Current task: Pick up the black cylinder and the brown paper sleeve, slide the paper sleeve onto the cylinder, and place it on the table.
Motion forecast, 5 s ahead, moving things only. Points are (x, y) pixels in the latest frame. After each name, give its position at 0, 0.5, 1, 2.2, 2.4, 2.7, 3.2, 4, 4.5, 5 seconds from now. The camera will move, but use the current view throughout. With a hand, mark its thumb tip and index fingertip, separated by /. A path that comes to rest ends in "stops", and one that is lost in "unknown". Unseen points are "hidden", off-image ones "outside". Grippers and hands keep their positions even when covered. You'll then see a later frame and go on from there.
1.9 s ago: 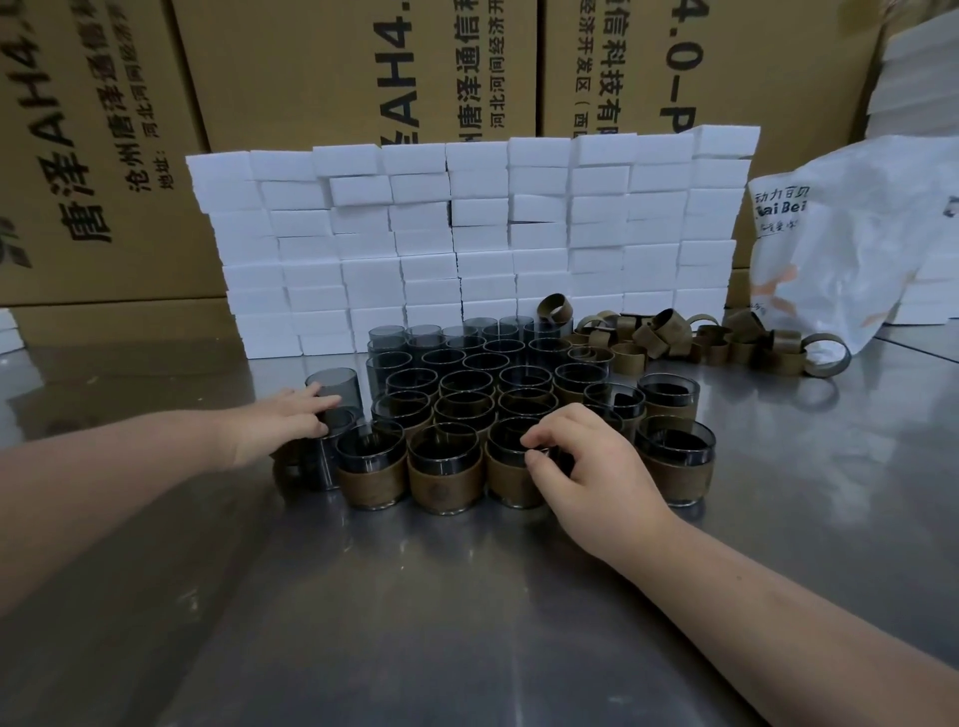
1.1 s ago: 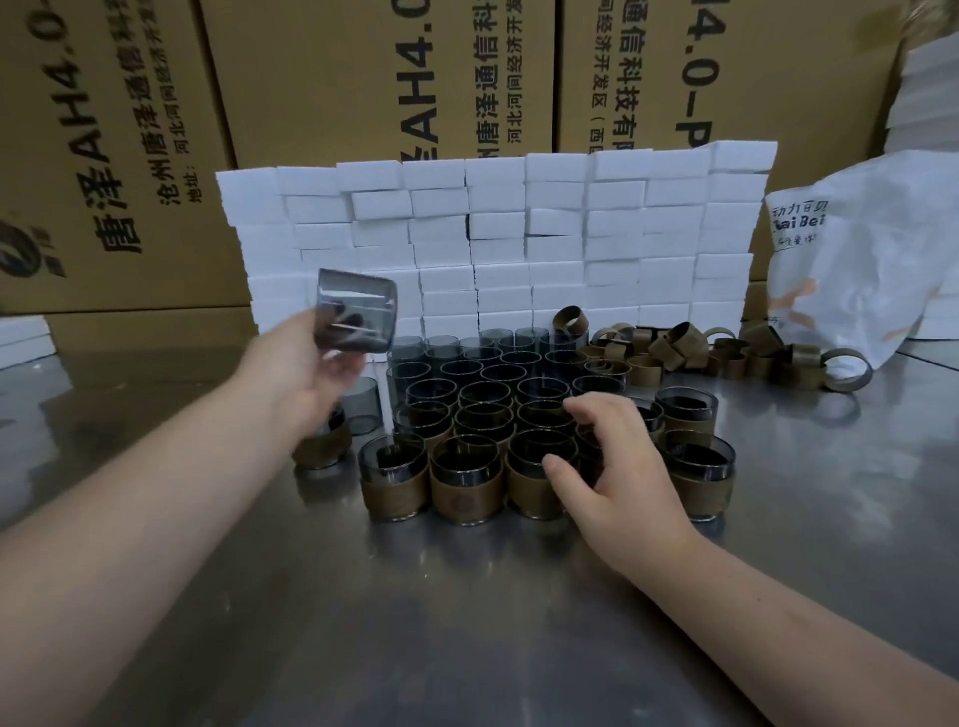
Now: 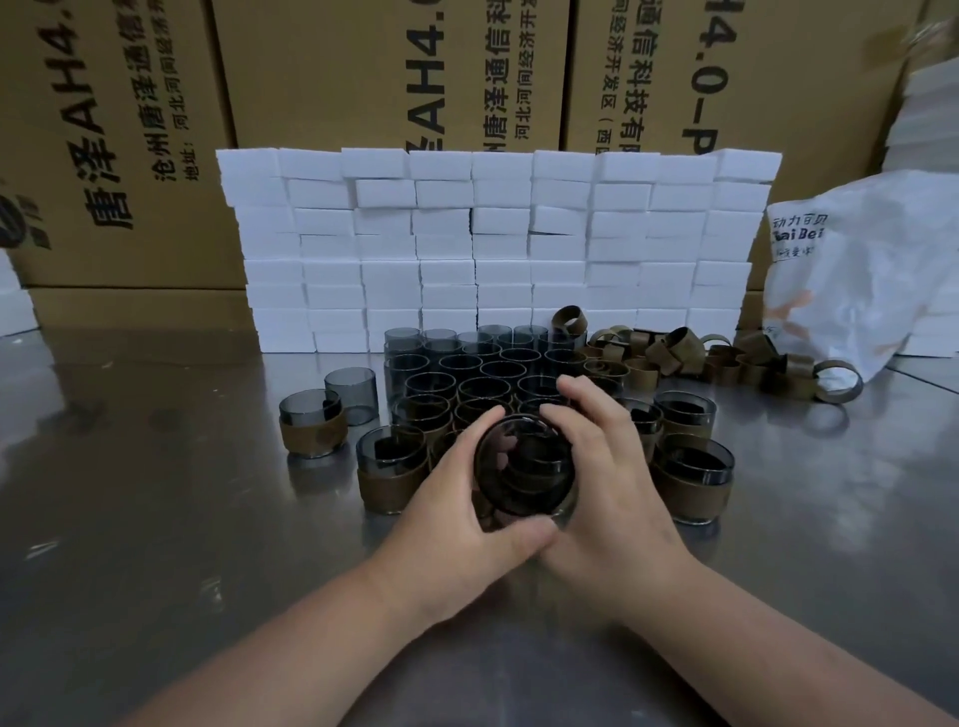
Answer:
smoky black glass cylinder: (524, 466) (520, 461) (522, 462) (523, 463) (525, 463) (528, 466) (514, 450) (495, 426) (504, 424) (511, 439)
brown paper sleeve with emblem: hidden hidden hidden hidden hidden hidden (633, 324) (528, 465) (535, 454) (521, 452)
left hand: (559, 524)/(525, 408) (562, 526)/(504, 396) (566, 542)/(513, 407) (562, 531)/(502, 392) (561, 530)/(500, 393) (556, 531)/(501, 393) (548, 502)/(482, 388) (540, 503)/(459, 364) (533, 484)/(470, 369) (493, 462)/(473, 374)
right hand: (509, 509)/(535, 403) (616, 353)/(576, 322) (631, 368)/(623, 367) (643, 360)/(652, 366) (632, 381)/(615, 345) (646, 368)/(646, 362) (641, 291)/(611, 274) (541, 441)/(532, 390) (553, 436)/(517, 410) (533, 465)/(525, 427)

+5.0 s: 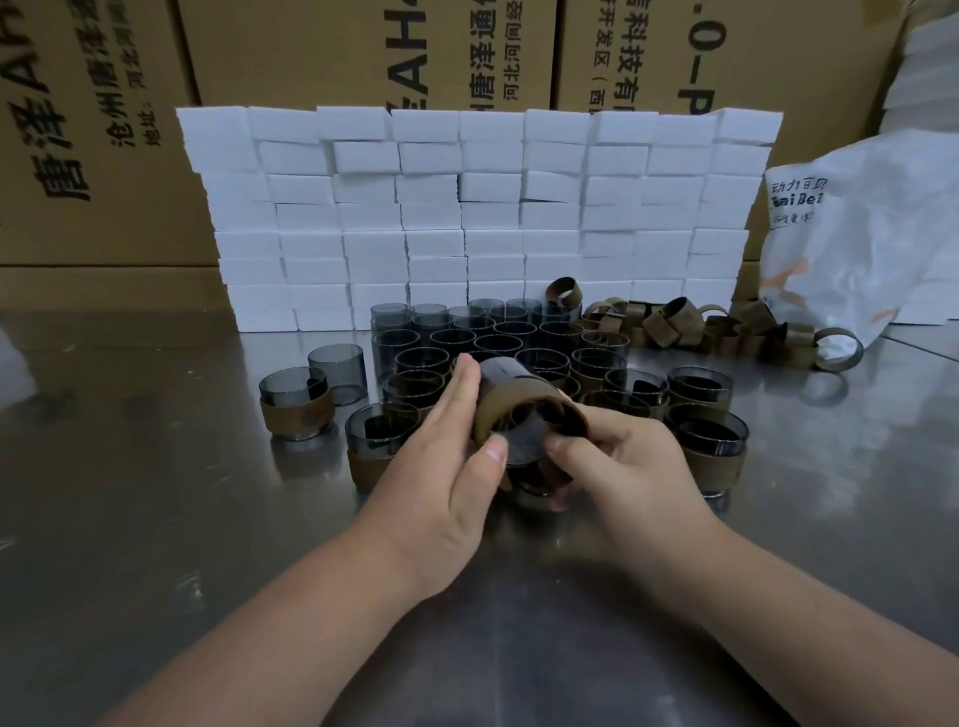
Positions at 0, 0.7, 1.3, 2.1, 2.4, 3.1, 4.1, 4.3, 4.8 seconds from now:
smoky black glass cylinder: (517, 412) (525, 415) (508, 398) (527, 402) (529, 400) (528, 407) (526, 423) (527, 424) (528, 431)
brown paper sleeve with emblem: (527, 426) (537, 418) (508, 386) (528, 401) (531, 400) (530, 403) (527, 408) stops
left hand: (501, 437)/(473, 343) (506, 425)/(509, 344) (484, 412)/(488, 353) (502, 419)/(501, 348) (502, 418)/(508, 356) (499, 422)/(507, 365) (505, 429)/(515, 383) (506, 432)/(516, 385) (511, 432)/(520, 393)
right hand: (541, 440)/(529, 400) (555, 444)/(527, 432) (560, 414)/(555, 363) (580, 448)/(534, 365) (577, 436)/(533, 351) (561, 433)/(535, 367) (563, 437)/(537, 386) (563, 438)/(538, 389) (558, 440)/(536, 399)

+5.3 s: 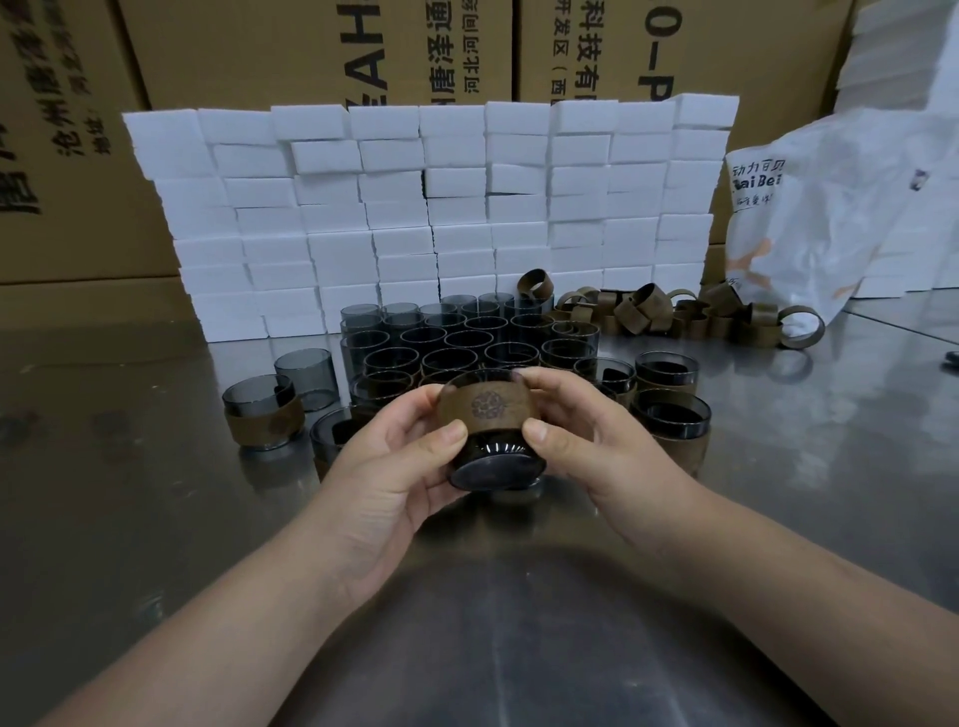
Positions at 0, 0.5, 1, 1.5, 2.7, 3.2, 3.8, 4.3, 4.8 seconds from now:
smoky black glass cylinder: (490, 427) (488, 424) (483, 421) (487, 422) (473, 456) (470, 463) (463, 456) (449, 412) (462, 416)
brown paper sleeve with emblem: (487, 408) (487, 407) (483, 399) (487, 401) (474, 463) (474, 477) (467, 470) (451, 403) (461, 396)
left hand: (482, 431)/(482, 392) (493, 443)/(469, 362) (486, 421)/(468, 351) (486, 421)/(465, 358) (434, 405)/(488, 403) (427, 426)/(473, 388) (410, 413)/(465, 388) (405, 368)/(459, 363) (496, 438)/(454, 341)
right hand: (517, 432)/(499, 375) (490, 448)/(511, 353) (487, 446)/(505, 349) (488, 449)/(508, 351) (486, 431)/(471, 376) (500, 456)/(451, 386) (497, 462)/(456, 388) (430, 489)/(465, 326) (440, 458)/(492, 333)

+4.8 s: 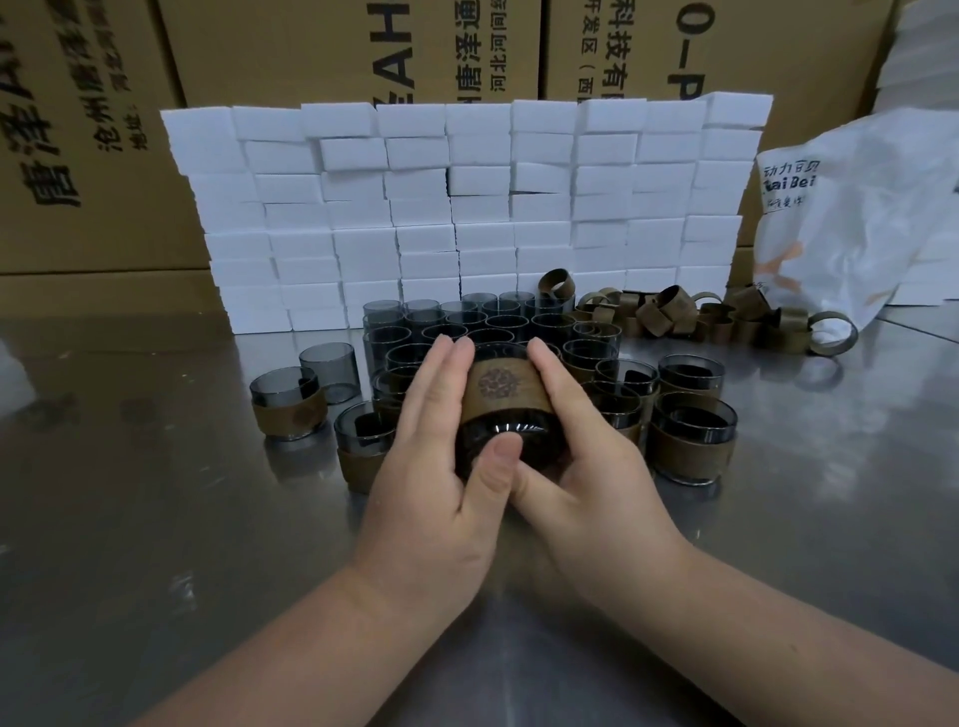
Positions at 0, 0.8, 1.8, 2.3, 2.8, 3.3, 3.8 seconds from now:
smoky black glass cylinder: (503, 408) (485, 413) (363, 341) (365, 360) (367, 379) stops
brown paper sleeve with emblem: (502, 388) (487, 416) (374, 349) (367, 372) (360, 394) stops
smoky black glass cylinder: (331, 373) (331, 373) (331, 373) (331, 373) (357, 347) (372, 257) hidden
left hand: (524, 434)/(482, 337) (495, 429)/(481, 373) (379, 336)/(349, 361) (361, 375)/(364, 368) (311, 370)/(335, 357) (324, 264)/(326, 277) (407, 363)/(448, 372)
right hand: (464, 453)/(521, 329) (465, 484)/(495, 339) (487, 479)/(457, 444) (477, 489)/(452, 468) (477, 493)/(446, 474) (466, 497)/(442, 474) (485, 470)/(551, 323)

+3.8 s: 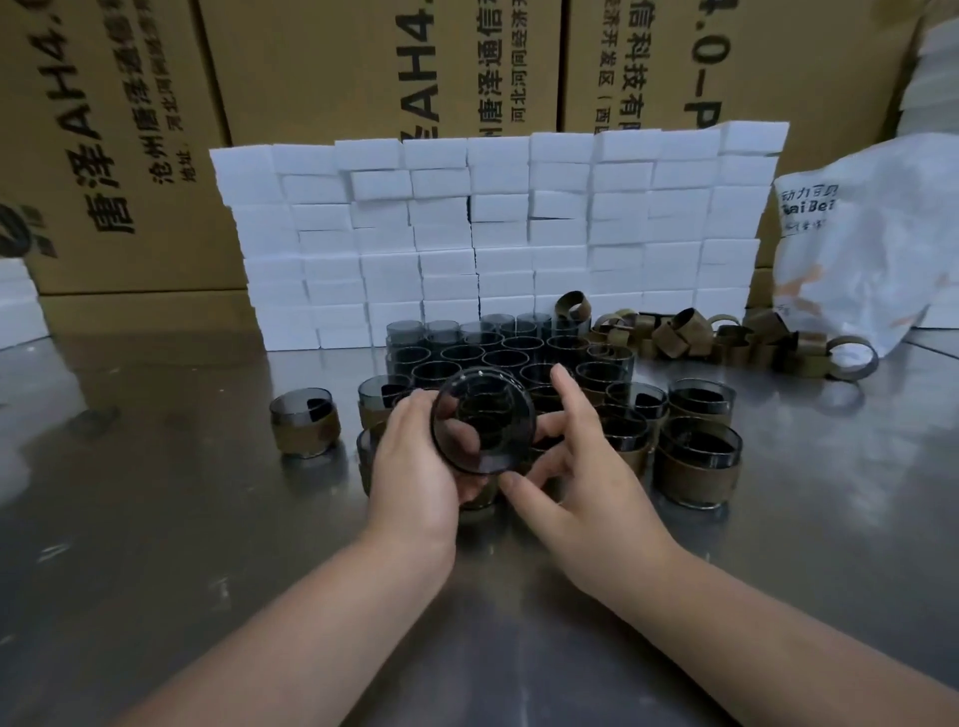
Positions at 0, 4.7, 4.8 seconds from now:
right hand: (491, 489)/(552, 355) (674, 334)/(680, 339) (685, 338)/(674, 330)

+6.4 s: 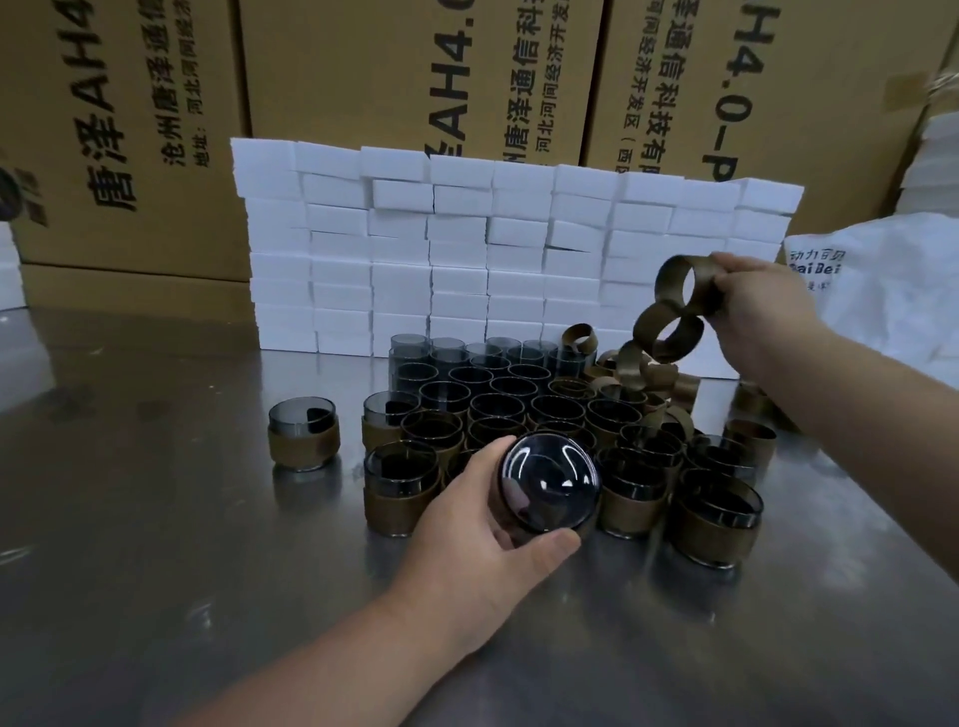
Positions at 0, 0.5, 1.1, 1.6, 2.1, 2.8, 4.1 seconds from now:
smoky black glass cylinder: (545, 486) (458, 426) (419, 409) (383, 385) (362, 374) (438, 408) (605, 441)
brown paper sleeve: (688, 285) (607, 400) (575, 564) (571, 578) (596, 573) (569, 635) (571, 635)
brown paper sleeve: (667, 331) (557, 458) (518, 553) (503, 543) (573, 522) (575, 572) (582, 574)
brown paper sleeve: (638, 367) (514, 513) (478, 507) (453, 494) (415, 481) (468, 528) (503, 501)
left hand: (578, 543)/(547, 455) (491, 453)/(478, 407) (418, 418)/(433, 394) (364, 390)/(416, 401) (331, 341)/(397, 405) (427, 401)/(465, 420) (527, 510)/(518, 417)
right hand: (712, 288)/(699, 255) (629, 395)/(614, 359) (533, 529)/(545, 435) (503, 564)/(524, 585) (573, 538)/(578, 554) (515, 604)/(518, 560) (595, 497)/(613, 388)

